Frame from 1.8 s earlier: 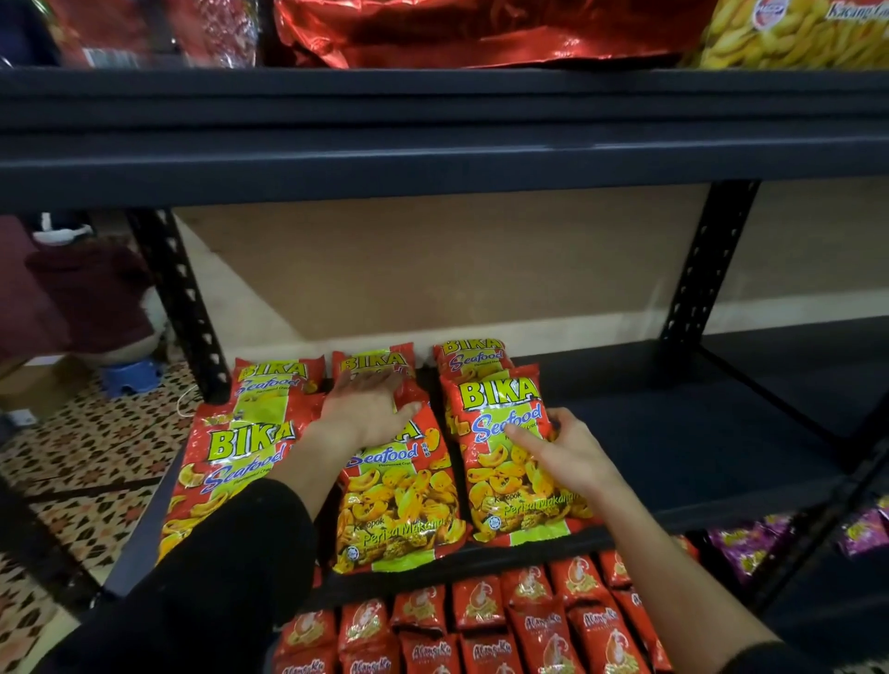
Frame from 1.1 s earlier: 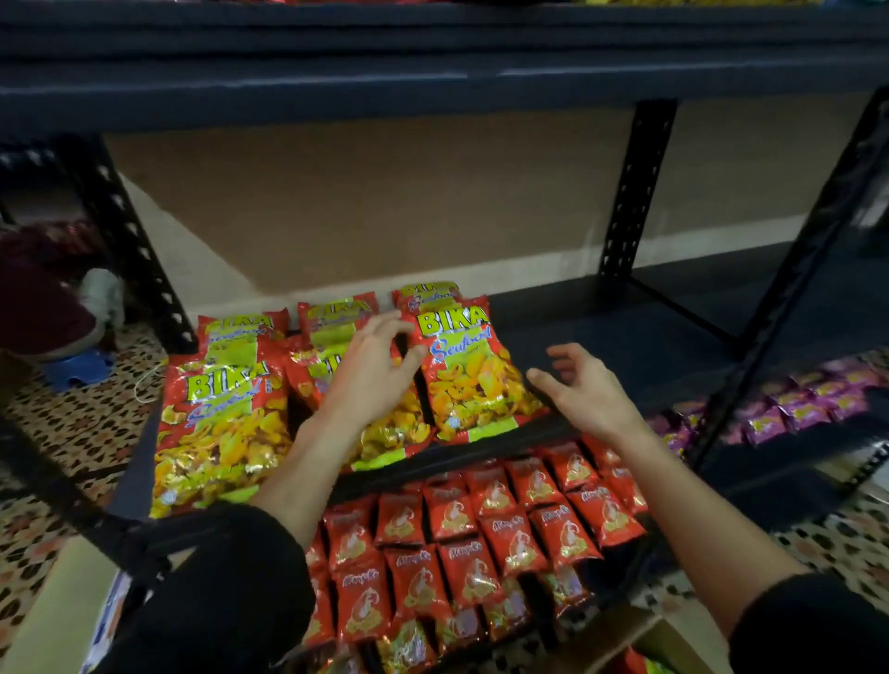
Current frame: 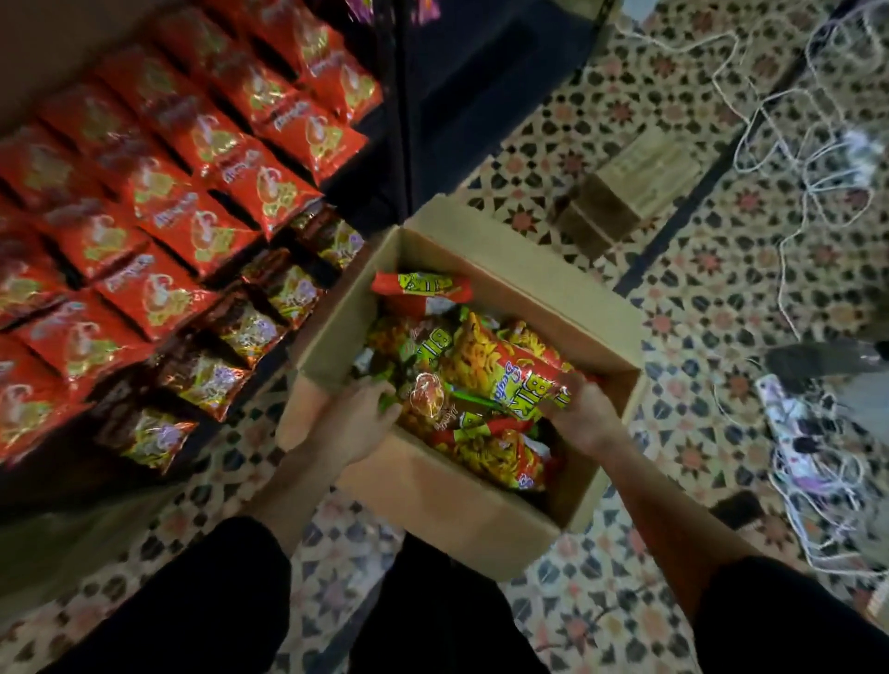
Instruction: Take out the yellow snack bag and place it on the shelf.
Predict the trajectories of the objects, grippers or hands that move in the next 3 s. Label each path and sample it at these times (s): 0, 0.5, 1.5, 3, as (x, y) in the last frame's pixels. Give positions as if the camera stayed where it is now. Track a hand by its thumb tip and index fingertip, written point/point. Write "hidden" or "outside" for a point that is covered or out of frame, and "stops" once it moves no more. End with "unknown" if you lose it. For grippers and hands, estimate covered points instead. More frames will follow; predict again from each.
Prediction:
yellow BIKA Seafood snack bag: (503, 368) (496, 372) (543, 358) hidden
yellow BIKA Seafood snack bag: (421, 289) (421, 289) (423, 330) hidden
left hand: (398, 403)/(391, 393) (416, 393)/(397, 354) (405, 299)/(400, 324) unknown
right hand: (541, 403)/(553, 385) (553, 394)/(554, 386) (575, 354)/(590, 340) unknown

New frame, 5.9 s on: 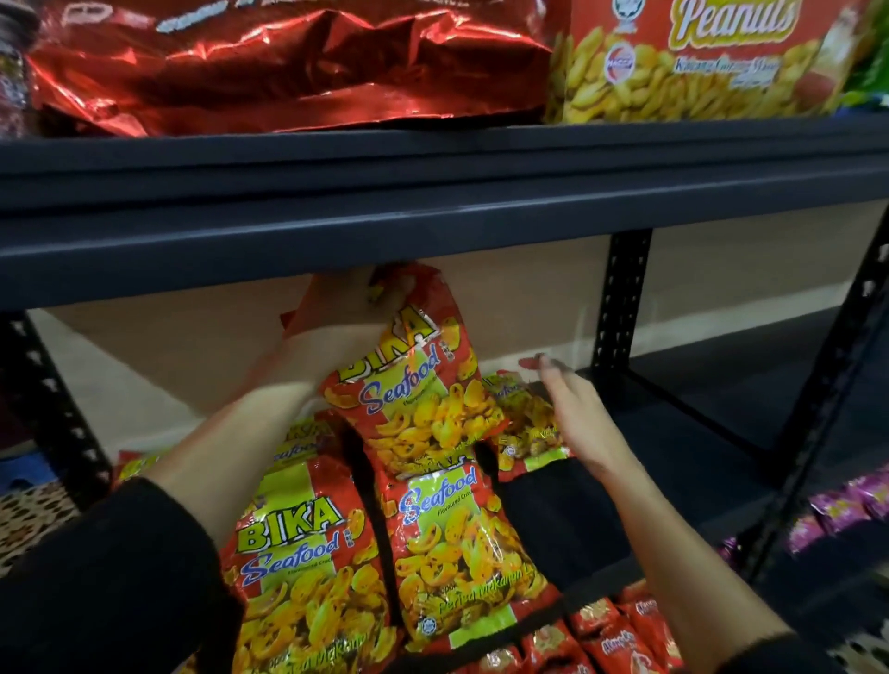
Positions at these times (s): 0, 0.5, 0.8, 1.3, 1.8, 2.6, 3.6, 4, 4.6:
yellow BIKA Seafood snack bag: hidden (531, 416) (565, 445) (547, 463) (551, 459) (562, 454) stops
right hand: (537, 355)/(515, 361) (578, 390)/(572, 388) (609, 426)/(608, 435) (586, 426)/(604, 407) (529, 490)/(545, 436) (612, 672)/(615, 593) outside outside outside

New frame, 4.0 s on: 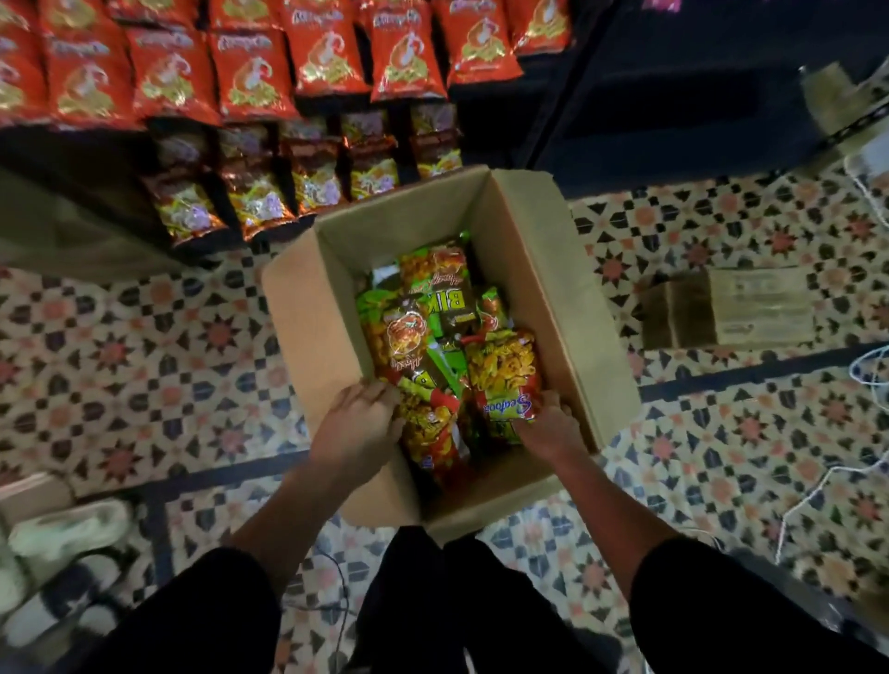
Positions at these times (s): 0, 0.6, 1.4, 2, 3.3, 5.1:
yellow BIKA Seafood snack bag: (506, 381) (491, 387) (609, 335) outside hidden outside
yellow BIKA Seafood snack bag: (433, 434) (440, 433) (508, 414) outside hidden hidden
left hand: (402, 417)/(400, 397) (425, 419)/(445, 376) (490, 378)/(460, 360) outside/(751, 57) unknown
right hand: (514, 417)/(541, 395) (501, 404)/(518, 396) (637, 351)/(654, 312) outside unknown

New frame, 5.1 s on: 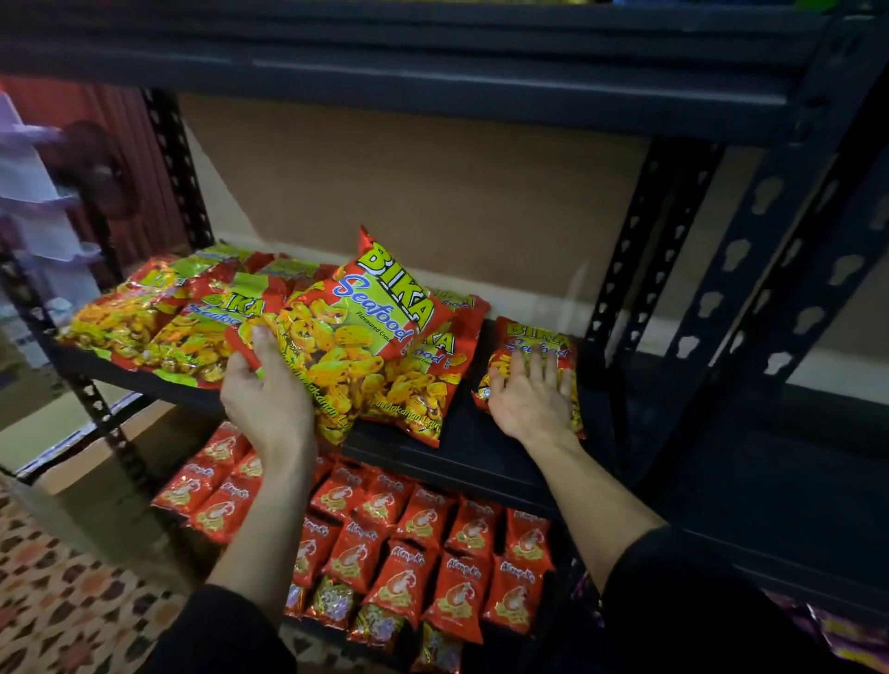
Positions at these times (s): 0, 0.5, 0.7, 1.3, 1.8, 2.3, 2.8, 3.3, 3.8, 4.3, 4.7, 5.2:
yellow BIKA Seafood snack bag: (532, 372) (537, 343) (536, 339) hidden hidden (546, 314) stops
yellow BIKA Seafood snack bag: (344, 333) (413, 338) (437, 340) (503, 344) (540, 377) (542, 396) (542, 405) (537, 408) (535, 405) (536, 404) (530, 410) (530, 410)
right hand: (499, 368)/(522, 347) (494, 347)/(525, 323) (491, 340)/(523, 316) (556, 298)/(552, 308) (593, 320)/(594, 330) (581, 342)/(597, 352) (550, 339)/(574, 332) (560, 339)/(572, 334) (566, 322)/(581, 327) (551, 310)/(561, 326) (541, 341)/(542, 345) (457, 629)/(459, 626)

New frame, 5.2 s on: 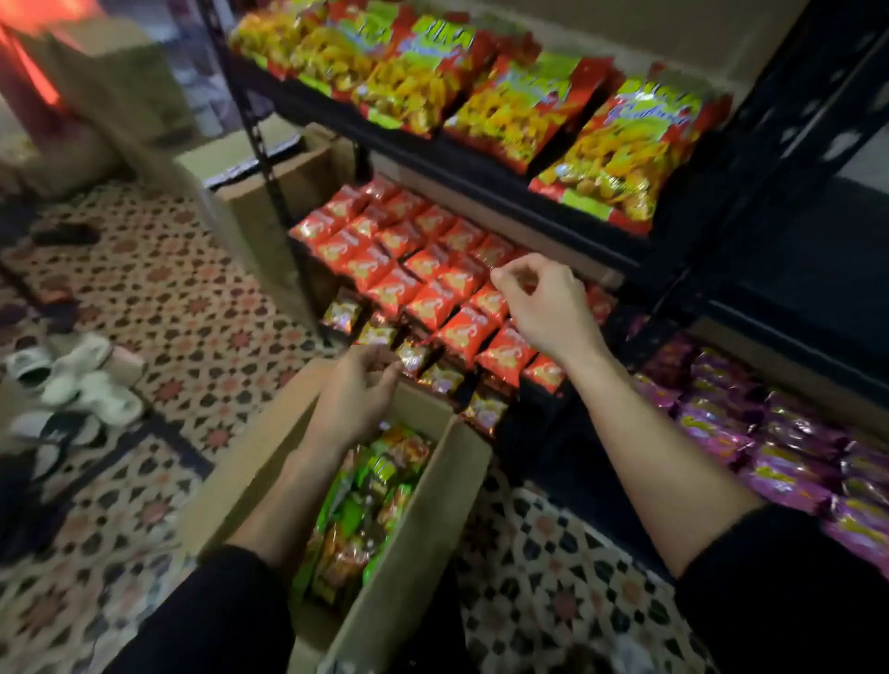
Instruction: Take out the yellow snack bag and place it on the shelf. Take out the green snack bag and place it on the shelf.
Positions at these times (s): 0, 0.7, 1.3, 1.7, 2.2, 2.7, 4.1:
open cardboard box: (347, 514) (312, 501) (326, 502) (349, 564) outside outside outside
left hand: (401, 367)/(399, 369) (255, 585)/(227, 636) (219, 586)/(198, 554) (214, 563)/(214, 561) (322, 610)/(316, 611) outside/(513, 666) outside
right hand: (496, 271)/(498, 281) (379, 411)/(398, 390) (437, 447)/(445, 444) (492, 550)/(492, 552) outside outside outside

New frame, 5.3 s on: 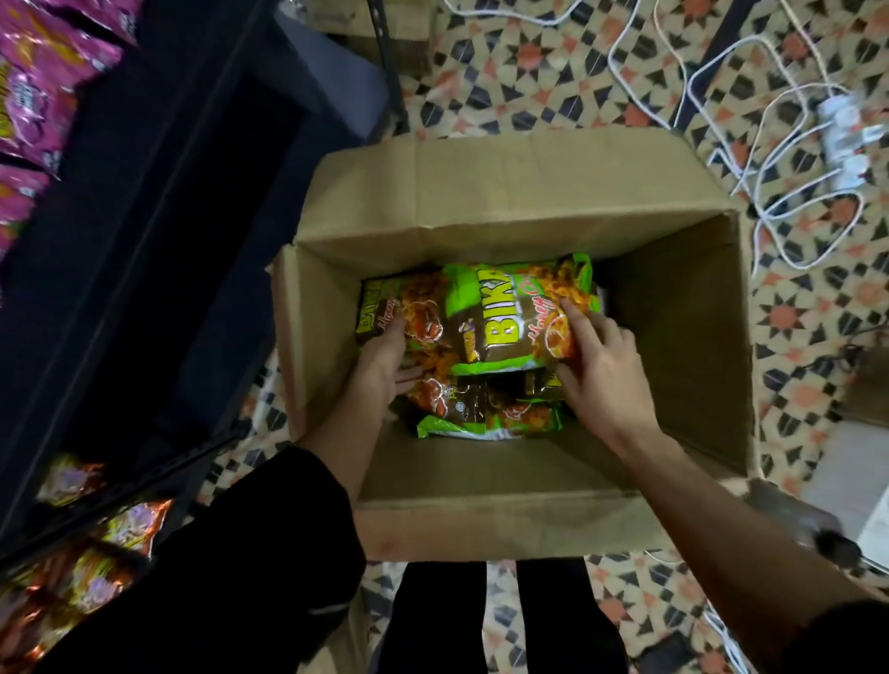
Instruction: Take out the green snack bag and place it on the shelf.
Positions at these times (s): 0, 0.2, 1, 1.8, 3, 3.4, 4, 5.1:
green BIKA Honey snack bag: (403, 308) (422, 316) (445, 430) hidden hidden hidden hidden hidden
green BIKA Honey snack bag: (517, 317) (557, 321) (589, 380) hidden hidden hidden hidden hidden
left hand: (405, 314)/(408, 340) (425, 312)/(418, 335) (437, 441)/(394, 391) unknown
right hand: (556, 365)/(570, 301) (587, 377)/(624, 322) (629, 444)/(635, 382) unknown

